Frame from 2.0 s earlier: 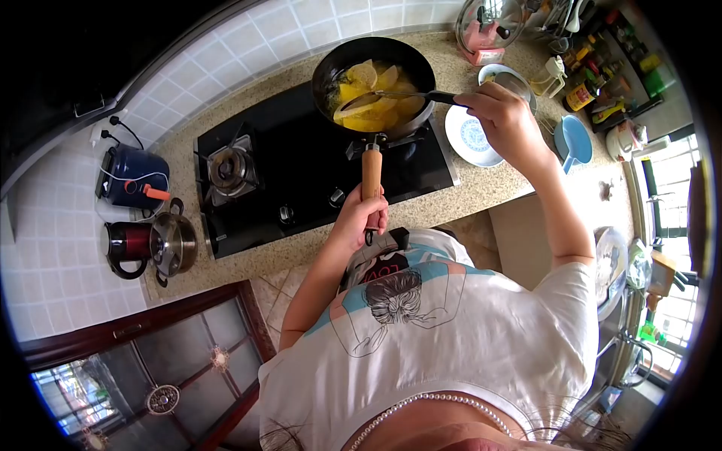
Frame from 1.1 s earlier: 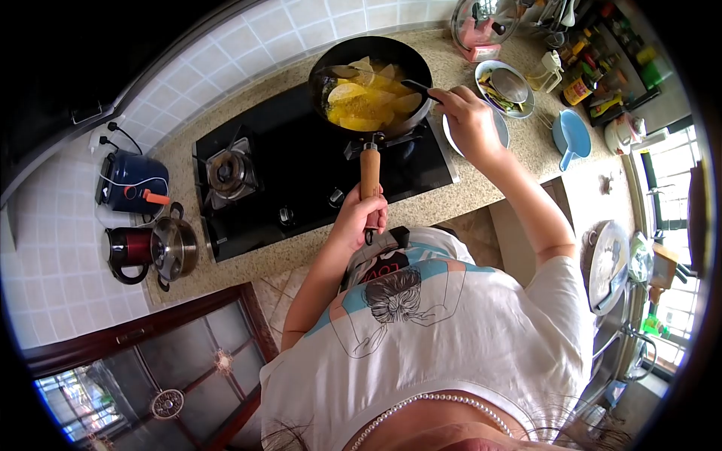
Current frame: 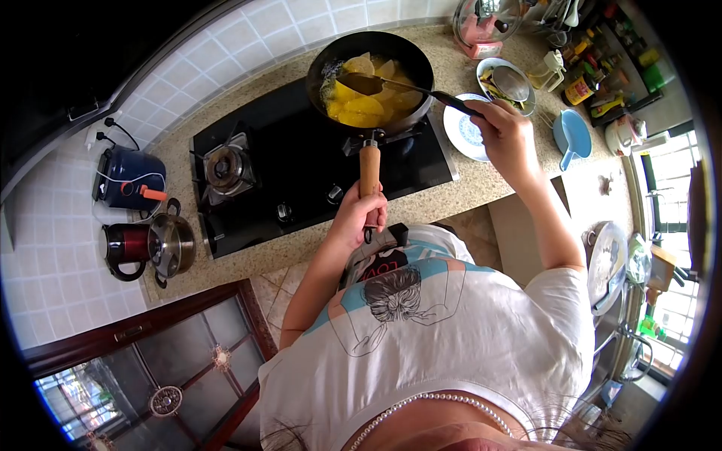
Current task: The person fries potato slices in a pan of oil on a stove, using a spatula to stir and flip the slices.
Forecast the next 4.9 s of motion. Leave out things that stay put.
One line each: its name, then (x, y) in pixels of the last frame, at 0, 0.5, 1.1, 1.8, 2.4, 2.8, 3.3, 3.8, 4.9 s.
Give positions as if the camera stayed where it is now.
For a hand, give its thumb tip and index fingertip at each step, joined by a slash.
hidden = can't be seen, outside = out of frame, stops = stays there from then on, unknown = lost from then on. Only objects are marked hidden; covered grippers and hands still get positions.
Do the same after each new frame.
metal spatula with black handle: (415, 88) (417, 84) (416, 65) (417, 60) (414, 68) (422, 73) (414, 78) (401, 77) (421, 68)
right hand: (477, 120)/(470, 106) (476, 116)/(474, 102) (458, 92)/(457, 80) (459, 90)/(458, 79) (452, 90)/(450, 81) (465, 95)/(461, 89) (466, 103)/(461, 96) (444, 109)/(441, 95) (465, 105)/(458, 90)

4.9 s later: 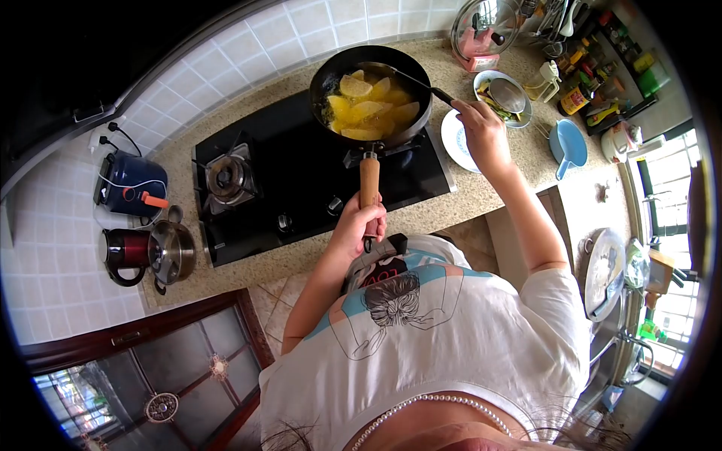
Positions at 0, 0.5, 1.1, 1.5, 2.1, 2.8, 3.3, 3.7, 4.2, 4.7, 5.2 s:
metal spatula with black handle: (420, 82) (426, 89) (421, 99) (410, 97) (435, 95) (434, 105) (417, 108) (423, 85) (391, 85) (397, 79) (413, 75)
right hand: (462, 118)/(455, 103) (473, 120)/(468, 109) (475, 128)/(472, 115) (455, 124)/(450, 111) (477, 122)/(478, 112) (477, 125)/(473, 119) (460, 129)/(458, 120) (465, 119)/(462, 106) (438, 119)/(418, 100) (444, 108)/(424, 89) (461, 93)/(441, 79)

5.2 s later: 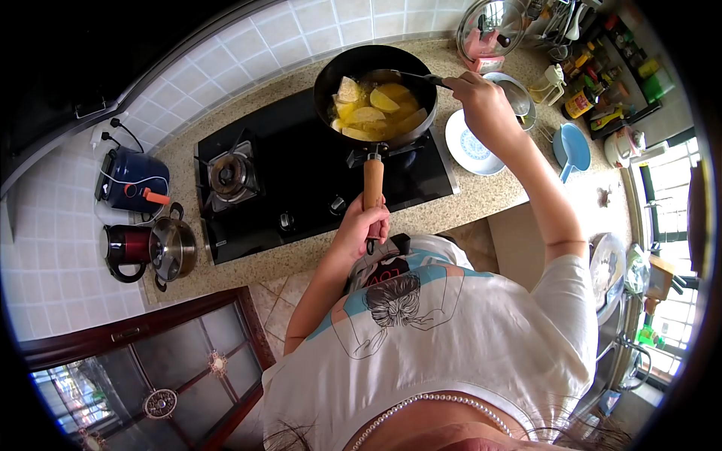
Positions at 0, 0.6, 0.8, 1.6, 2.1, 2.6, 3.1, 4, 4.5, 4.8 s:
metal spatula with black handle: (420, 77) (404, 89) (411, 79) (441, 84) (435, 61) (436, 63) (431, 70) (430, 117) (420, 121) (437, 86)
yellow potato slices: (377, 109) (377, 108) (376, 109) (376, 106) (372, 106) (372, 107) (366, 103) (361, 107) (361, 100) (360, 100)
right hand: (467, 96)/(447, 82) (448, 107)/(438, 94) (460, 109)/(448, 91) (479, 96)/(475, 87) (464, 36)/(464, 37) (470, 35)/(469, 37) (467, 55)/(469, 63) (498, 115)/(477, 107) (486, 147)/(463, 130) (499, 106)/(483, 89)

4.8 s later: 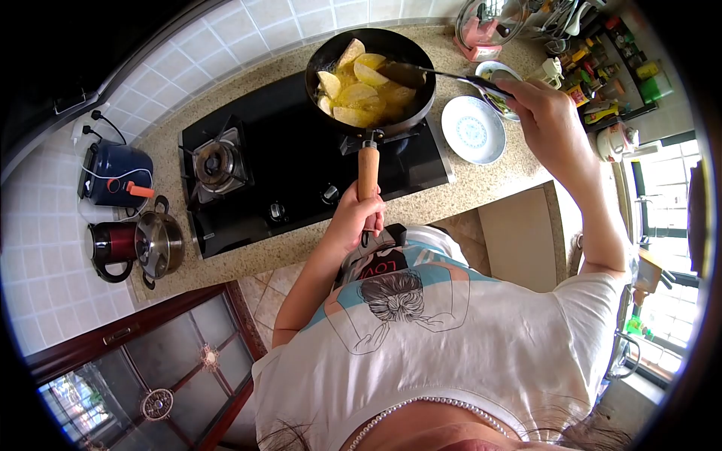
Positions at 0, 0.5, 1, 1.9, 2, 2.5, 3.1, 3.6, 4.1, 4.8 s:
metal spatula with black handle: (449, 76) (436, 76) (438, 59) (403, 69) (407, 70) (427, 69) (415, 82) (421, 101) (409, 66) (405, 71)
right hand: (513, 101)/(498, 82) (489, 94)/(478, 79) (492, 82)/(482, 67) (457, 102)/(435, 80) (461, 105)/(441, 85) (486, 102)/(471, 86) (481, 103)/(460, 90) (492, 125)/(467, 113) (467, 94)/(449, 78) (461, 103)/(441, 86)

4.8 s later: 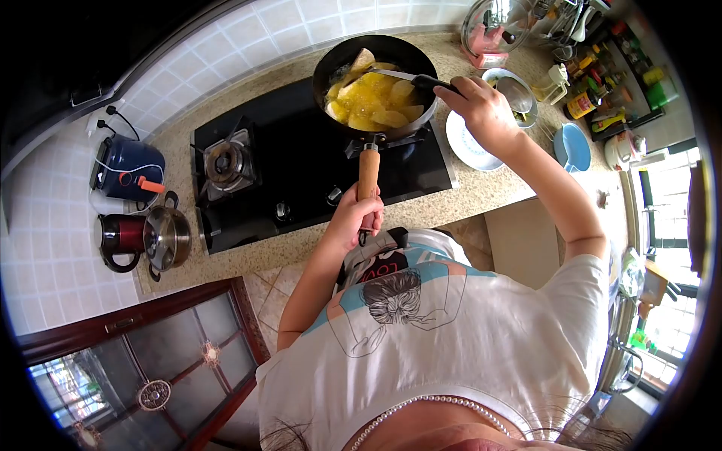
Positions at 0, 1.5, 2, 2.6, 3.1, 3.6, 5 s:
metal spatula with black handle: (404, 76) (440, 64) (449, 75) (453, 84) (445, 73) (449, 81) (494, 116)
right hand: (459, 107)/(439, 89) (494, 95)/(485, 80) (503, 107)/(493, 93) (506, 115)/(495, 101) (508, 119)/(496, 99) (509, 136)/(502, 118) (540, 184)/(533, 171)

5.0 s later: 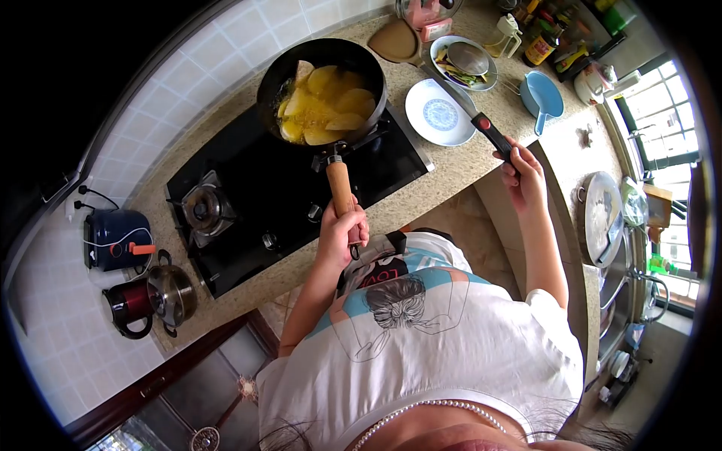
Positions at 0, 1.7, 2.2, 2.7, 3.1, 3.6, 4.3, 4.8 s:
black frying pan with wooden handle: (322, 96) hidden (317, 101) (304, 108) (310, 95) stops
metal spatula with black handle: (449, 90) (420, 146) (419, 153) stops
yellow potato slices: (323, 105) hidden (318, 110) (307, 117) (307, 98) (304, 109) stops
right hand: (514, 149)/(504, 137) (389, 213)/(394, 186) (345, 198)/(339, 211) (329, 222)/(327, 217) (336, 213)/(332, 206) (339, 207)/(333, 201) (341, 215)/(336, 209) (342, 206)/(336, 201)

